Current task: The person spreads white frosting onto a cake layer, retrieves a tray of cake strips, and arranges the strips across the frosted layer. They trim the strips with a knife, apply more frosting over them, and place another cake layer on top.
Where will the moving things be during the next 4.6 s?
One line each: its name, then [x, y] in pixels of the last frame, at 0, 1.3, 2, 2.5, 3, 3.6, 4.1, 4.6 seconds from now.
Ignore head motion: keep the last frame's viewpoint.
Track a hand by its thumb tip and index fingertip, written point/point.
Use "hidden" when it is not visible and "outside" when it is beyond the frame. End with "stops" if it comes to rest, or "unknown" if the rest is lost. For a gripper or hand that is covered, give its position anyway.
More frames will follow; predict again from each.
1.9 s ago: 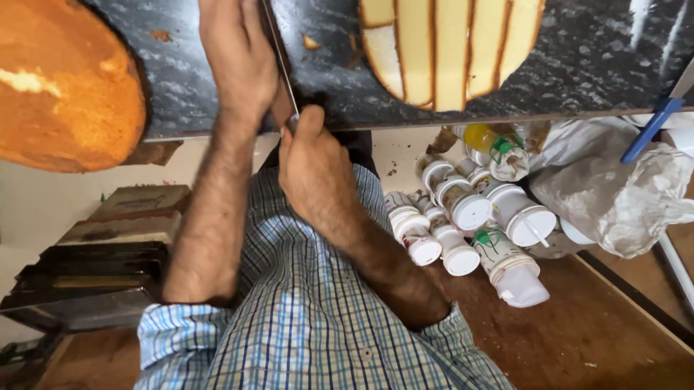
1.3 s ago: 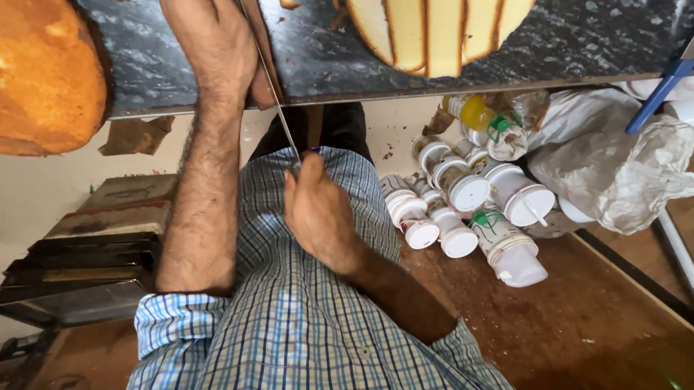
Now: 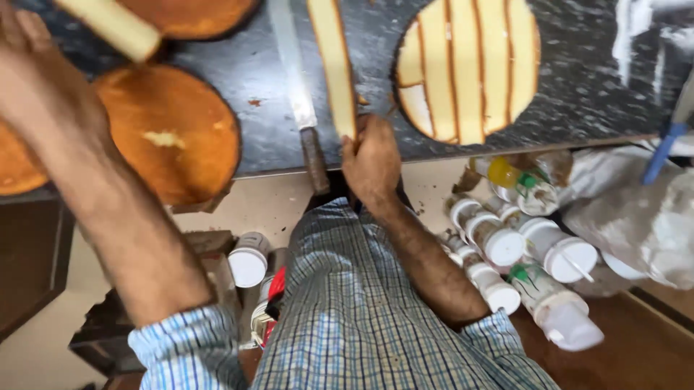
small cake piece: hidden [424, 143] [418, 109] [421, 106] [419, 104] [417, 97] stops
blue-handled icing spatula: [679, 121] [679, 121] [679, 121] [679, 121] [679, 121] [679, 121] outside outside
left hand: outside [374, 132]/[326, 98] [410, 104]/[402, 98] [418, 104]/[409, 83] [430, 126]/[419, 103] [460, 157]/[427, 99] [510, 138]/[466, 70] [571, 75]/[532, 13]
right hand: [346, 137]/[364, 121] [424, 150]/[433, 125] [481, 162]/[491, 141] [475, 160]/[480, 142] [473, 158]/[476, 143] [485, 175]/[486, 159] [688, 148]/outside outside

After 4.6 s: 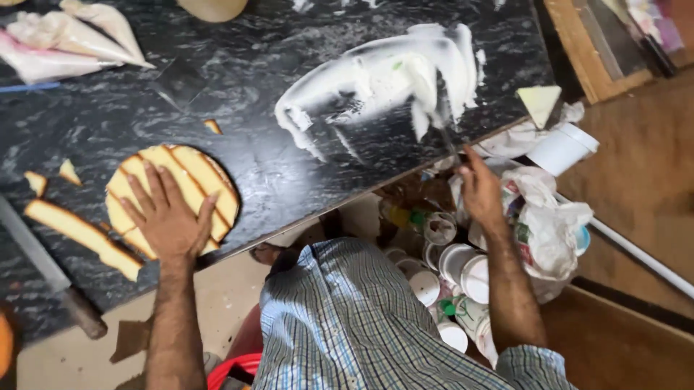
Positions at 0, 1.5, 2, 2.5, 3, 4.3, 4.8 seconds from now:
blue-handled icing spatula: [449, 141] [368, 203] [388, 201] [241, 148] [244, 187] [297, 182] [188, 168]
left hand: [215, 195]/[159, 169] [135, 283]/[132, 281] [114, 285]/[113, 292] [191, 258]/[204, 246] [174, 270]/[196, 245] [160, 273]/[195, 251] [155, 289]/[174, 254]
right hand: [461, 164]/[465, 141] [392, 217]/[389, 200] [414, 221]/[404, 201] [271, 163]/[246, 155] [291, 186]/[266, 180] [339, 202]/[324, 185] [231, 172]/[200, 170]

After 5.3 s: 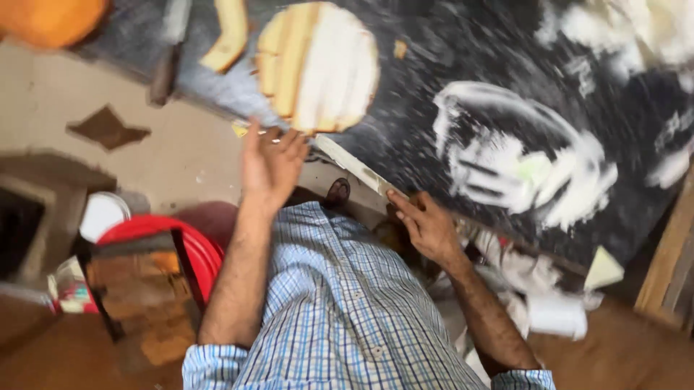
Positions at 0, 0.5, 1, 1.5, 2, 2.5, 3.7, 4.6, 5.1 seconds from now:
blue-handled icing spatula: [371, 181] [522, 215] [360, 122] [309, 99] [424, 168] [493, 218] [286, 140] [377, 169] [381, 120]
left hand: [252, 121]/[284, 120] [258, 109]/[278, 123] [223, 112]/[258, 114] [221, 106]/[251, 109] [211, 111]/[248, 111] [215, 85]/[232, 91] [187, 87]/[211, 83] [247, 114]/[273, 107] [274, 121]/[290, 119]
right hand: [400, 213]/[392, 190] [491, 250]/[505, 234] [392, 166]/[391, 141] [359, 126]/[344, 103] [426, 220]/[430, 198] [466, 255]/[478, 239] [348, 171]/[332, 149] [398, 201]/[394, 177] [394, 159]/[395, 138]

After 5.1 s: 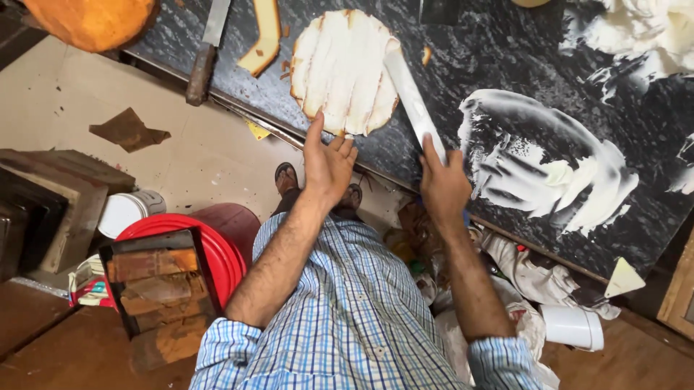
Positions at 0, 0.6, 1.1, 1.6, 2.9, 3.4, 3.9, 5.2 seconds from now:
blue-handled icing spatula: [421, 119] [400, 72] [367, 98] [403, 140] [388, 156] [468, 132] [481, 149] [481, 149]
round golden cake layer with pale patch: [89, 17] [89, 17] [89, 17] [89, 17] [89, 17] [89, 17] [123, 6] [367, 96]
left hand: [315, 119]/[325, 120] [292, 117]/[304, 117] [275, 102]/[293, 118] [274, 105]/[291, 118] [408, 195]/[343, 125] [242, 107]/[197, 67] outside [279, 27]/[267, 1]
right hand: [425, 159]/[428, 139] [411, 113]/[407, 88] [387, 129]/[376, 108] [419, 182]/[408, 158] [416, 205]/[432, 179] [436, 149]/[452, 133] [161, 53]/[160, 23] [363, 68]/[398, 48]

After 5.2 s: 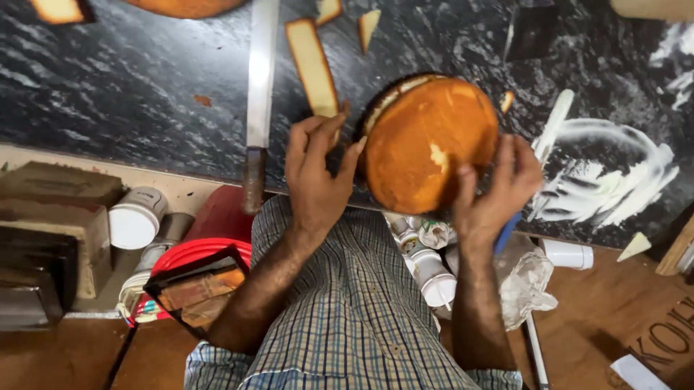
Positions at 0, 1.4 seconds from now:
long bent cake strip: [313, 74] [319, 95]
round golden cake layer with pale patch: [432, 146] [443, 160]
left hand: [362, 149]/[344, 118] [311, 196]/[306, 174]
right hand: [454, 162]/[495, 132] [380, 201]/[362, 192]

